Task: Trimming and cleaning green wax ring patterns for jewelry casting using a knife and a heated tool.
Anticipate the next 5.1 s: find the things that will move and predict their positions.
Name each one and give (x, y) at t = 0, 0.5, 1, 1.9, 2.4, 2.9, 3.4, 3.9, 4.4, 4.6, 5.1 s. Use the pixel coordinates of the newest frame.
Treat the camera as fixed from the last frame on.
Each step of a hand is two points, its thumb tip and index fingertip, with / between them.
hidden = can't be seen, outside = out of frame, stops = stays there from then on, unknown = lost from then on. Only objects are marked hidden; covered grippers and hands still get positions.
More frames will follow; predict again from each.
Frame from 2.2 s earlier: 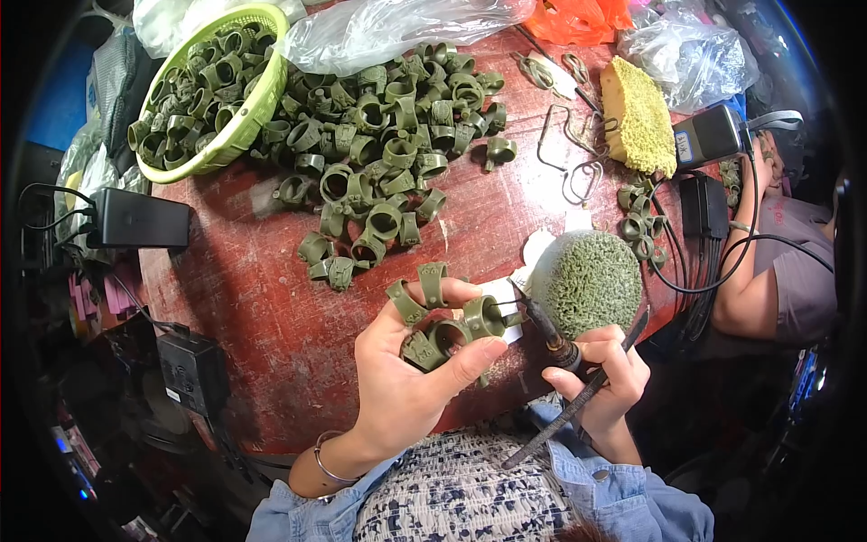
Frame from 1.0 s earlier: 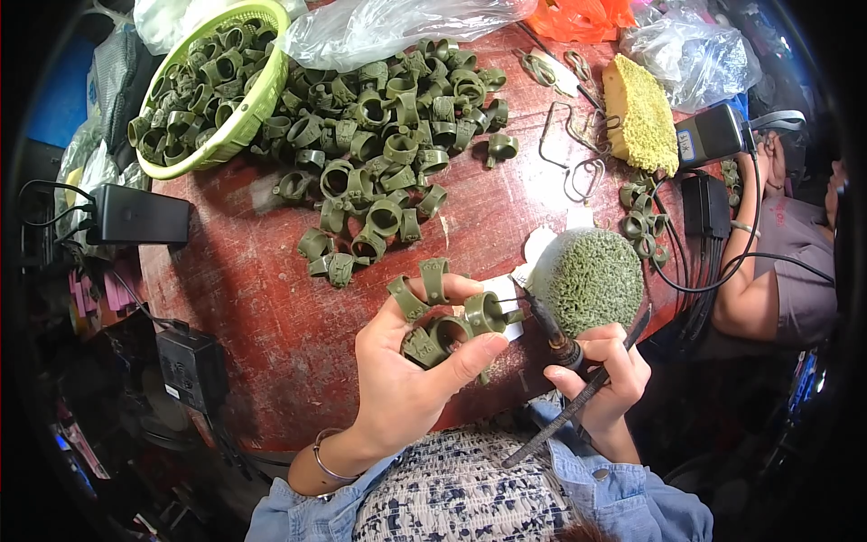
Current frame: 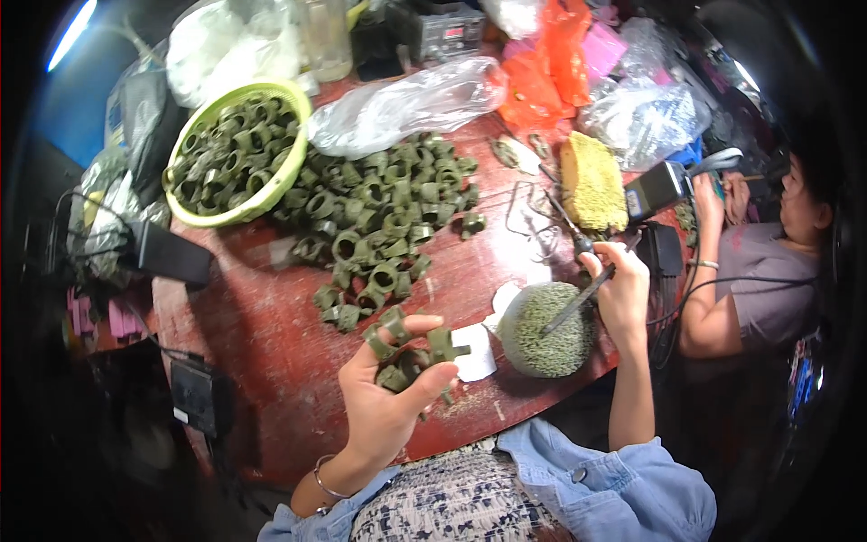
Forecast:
soldering iron: (580, 241) (572, 259) stops
long metal knife: (591, 287) (563, 369) (558, 361) (446, 290) (505, 351) (496, 318) (515, 290) (520, 323) (495, 337) (491, 342) (484, 345)
bunch of green wax rings: (406, 356) (396, 356) (395, 356) (363, 348) (344, 342) (342, 333) (348, 335) (351, 336) (347, 337) (359, 343) (362, 345)
green wax ring: hidden hidden hidden (435, 265) (426, 323) (394, 331) (399, 338) (400, 341) (405, 340) (424, 340) (428, 344)
left hand: (450, 365)/(428, 321) (454, 371)/(425, 322) (451, 368)/(426, 320) (371, 332)/(377, 305) (395, 346)/(370, 309) (380, 345)/(370, 293) (386, 347)/(384, 296) (380, 345)/(393, 304) (395, 354)/(383, 300) (415, 356)/(392, 298) (425, 364)/(397, 309)
right hand: (587, 256)/(600, 248) (536, 307)/(533, 290) (527, 305)/(506, 302) (434, 283)/(432, 262) (437, 322)/(440, 322) (513, 293)/(426, 291) (475, 310)/(454, 309) (448, 341)/(440, 324) (426, 334)/(428, 315) (425, 343)/(433, 321) (438, 330)/(429, 294)

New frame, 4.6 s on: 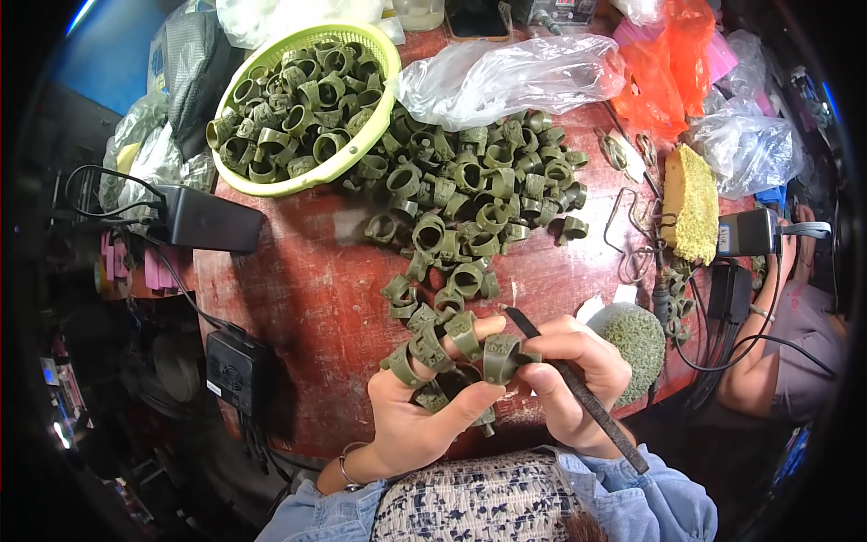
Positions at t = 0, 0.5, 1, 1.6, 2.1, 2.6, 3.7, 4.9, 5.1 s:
long metal knife: (577, 388) (571, 391) (565, 395) (498, 357) (502, 358) (566, 368) (619, 408) (575, 394) (574, 396)
bunch of green wax rings: (436, 366) (437, 361) (435, 363) (363, 352) (386, 360) (447, 354) (430, 361) (441, 366) (443, 367)
green wax ring: (500, 358) (503, 362) (500, 363) (467, 372) stops
green wax ring: hidden hidden hidden (451, 301) (467, 303) (507, 353) (487, 355) (509, 360) (509, 359)
left hand: (497, 389)/(483, 320) (502, 393)/(482, 326) (501, 390)/(481, 324) (338, 372)/(355, 281) (407, 359)/(395, 325) (485, 359)/(482, 325) (481, 380)/(471, 355) (499, 387)/(483, 345) (493, 389)/(479, 342)
right hand: (508, 373)/(521, 352) (523, 359)/(529, 329) (515, 368)/(525, 334) (489, 340)/(470, 303) (474, 324)/(483, 311) (526, 333)/(517, 348) (563, 398)/(541, 370) (526, 359)/(537, 333) (529, 361)/(538, 336)

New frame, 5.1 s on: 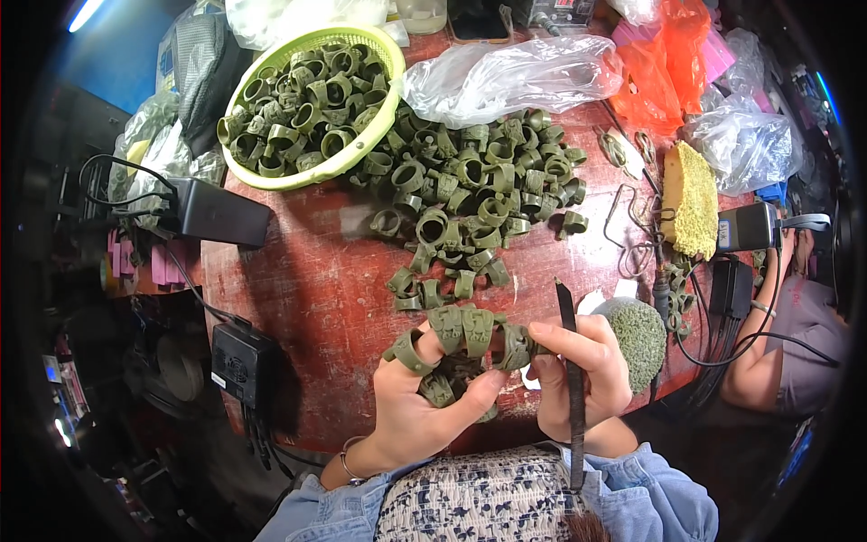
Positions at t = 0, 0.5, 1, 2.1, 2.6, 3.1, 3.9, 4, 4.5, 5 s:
long metal knife: (576, 383) (546, 354) (527, 338) (549, 374) (649, 374) (621, 407) (625, 404) (625, 396) (640, 409) (603, 410)
bunch of green wax rings: (447, 355) (411, 337) (418, 336) (472, 338) (470, 347) (461, 357) (449, 346) (450, 347) (462, 340) (508, 357)
green wax ring: (512, 347) (422, 311) (434, 320) hidden hidden hidden hidden hidden hidden hidden
green wax ring: (494, 272) (494, 272) (502, 272) (512, 341) (507, 342) (495, 347) (499, 341) (499, 341) (510, 336) (556, 361)
left hand: (496, 377)/(483, 330) (420, 343)/(425, 300) (434, 351)/(414, 278) (506, 360)/(499, 305) (487, 363)/(509, 312) (472, 370)/(507, 320) (497, 367)/(496, 315) (497, 365)/(495, 313) (502, 362)/(494, 313) (534, 384)/(529, 337)
right hand: (531, 349)/(540, 323) (524, 301)/(524, 278) (518, 291)/(528, 266) (524, 356)/(522, 304) (591, 353)/(576, 316) (530, 402)/(530, 368) (552, 379)/(550, 353) (553, 377)/(550, 349) (586, 373)/(577, 348) (552, 389)/(570, 370)

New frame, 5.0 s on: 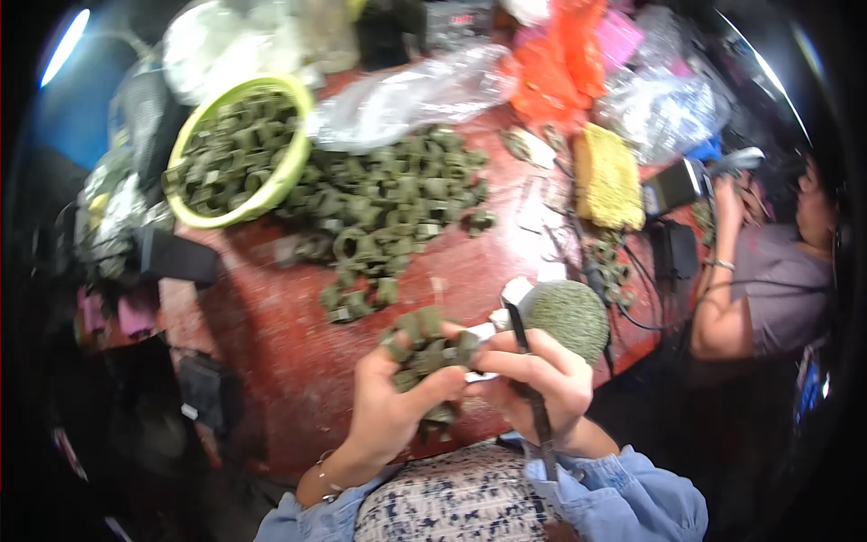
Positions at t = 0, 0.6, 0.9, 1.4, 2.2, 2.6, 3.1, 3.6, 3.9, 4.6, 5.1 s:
long metal knife: (534, 390) (564, 383) (587, 372) (562, 357) (564, 295) (595, 158) (626, 321) (643, 379) (658, 427) (650, 483) (721, 454)
bunch of green wax rings: (427, 355) (395, 308) (387, 111) (385, 67) (308, 73) (464, 218) (431, 83) (475, 233) (515, 359) (464, 418) (479, 435)
clear plastic bag: (410, 98) (410, 98) (410, 98) (432, 87) (398, 37) (448, 157) (457, 277) (514, 370) (550, 409) (573, 407) (604, 416)
green wax ring: (467, 350) (508, 351) (551, 343) (565, 319) (471, 332) stops
left hand: (456, 377)/(446, 334) (444, 292)/(432, 261) (435, 111)/(415, 119) (417, 80)/(381, 75) (358, 56)/(347, 65) (506, 247)/(485, 212) (519, 73)/(485, 98) (528, 302)/(489, 244) (567, 419)/(543, 359) (495, 424)/(500, 395) (532, 440)/(534, 436)
right hand: (478, 379)/(484, 356) (510, 350)/(522, 341) (545, 333)/(550, 327) (551, 311)/(556, 305) (495, 240)/(494, 231) (547, 112)/(531, 107) (596, 270)/(572, 245) (606, 342)/(618, 304) (637, 418)/(649, 340) (673, 455)/(624, 392) (736, 472)/(698, 399)

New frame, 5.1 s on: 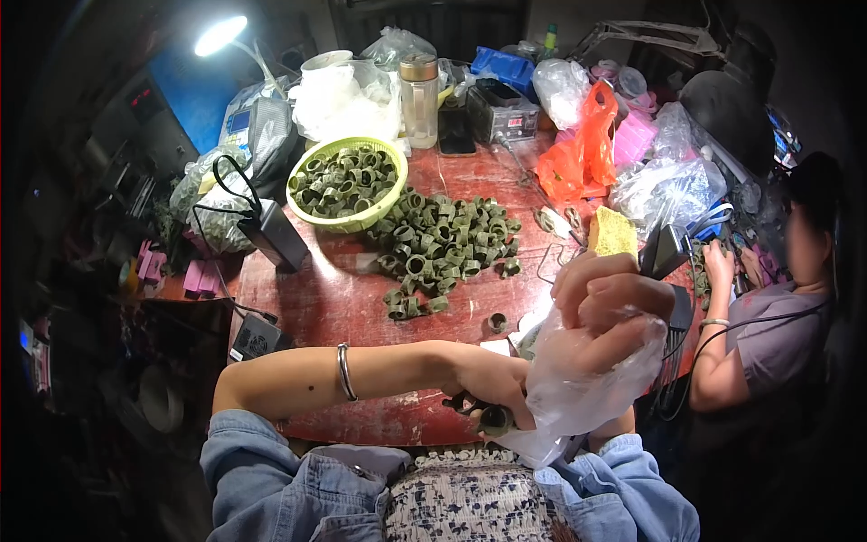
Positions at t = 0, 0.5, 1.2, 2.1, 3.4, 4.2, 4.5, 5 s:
long metal knife: (637, 318) (638, 343) (616, 306) (636, 312) (589, 109) (530, 205) (537, 175) (517, 201)
bunch of green wax rings: (485, 411) (451, 348) (435, 266) (500, 243) (470, 136) (470, 174) (462, 167) (464, 168)
clear plastic bag: (583, 382) (547, 357) (506, 279) (536, 287) (494, 132) (486, 169) (480, 173) (483, 164)
left hand: (527, 421)/(530, 422) (487, 349)/(483, 347) (458, 249)/(439, 266) (511, 226)/(504, 217) (425, 126)/(418, 128) (449, 149)/(440, 158) (432, 164)/(431, 146) (470, 175)/(465, 162)
right hand: (657, 333)/(603, 277) (631, 370)/(584, 302) (609, 241)/(576, 232) (635, 244)/(601, 236) (582, 98)/(579, 93) (525, 191)/(523, 190) (501, 177)/(517, 186) (501, 194)/(504, 164)

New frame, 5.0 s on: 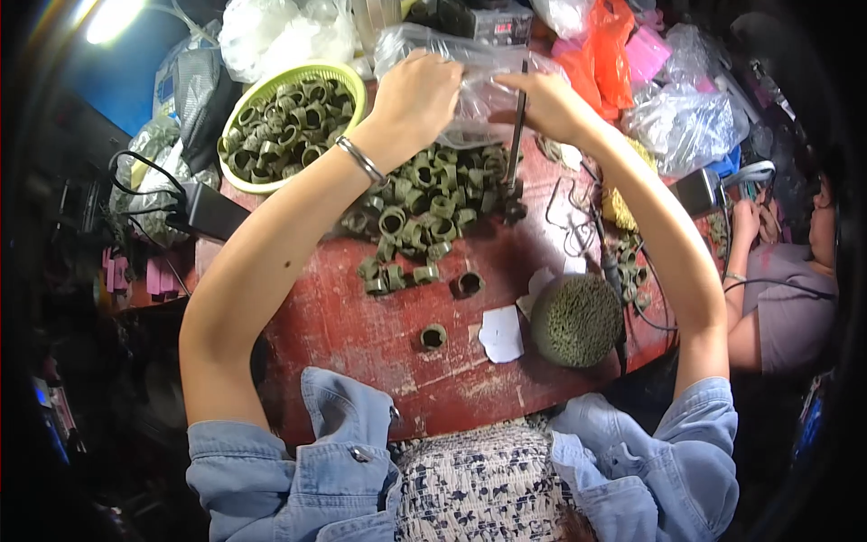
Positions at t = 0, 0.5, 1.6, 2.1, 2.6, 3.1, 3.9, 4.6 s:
soldering iron: (610, 266) (610, 266) (637, 309) (600, 363) (555, 399) stops
long metal knife: (518, 129) (635, 321) (634, 385) (607, 404) (569, 432) stops
clear plastic bag: (471, 84) (481, 113) (481, 113) (481, 113) hidden hidden hidden hidden
green wax ring: (467, 283) (477, 287) (514, 388) (496, 377) (498, 371) (498, 372) (506, 378) (498, 376)
left hand: (456, 99)/(447, 83) (477, 304)/(477, 267) (524, 398)/(513, 370) (512, 387)/(494, 354) (512, 383)/(491, 352) (504, 388)/(487, 353) (513, 391)/(493, 356) (498, 387)/(489, 354)
right hand: (497, 121)/(497, 83) (624, 266)/(627, 260) (622, 336)/(638, 322) (579, 384)/(614, 377) (528, 425)/(568, 404) (522, 422)/(567, 406) (531, 419)/(573, 406) (530, 420)/(571, 406)

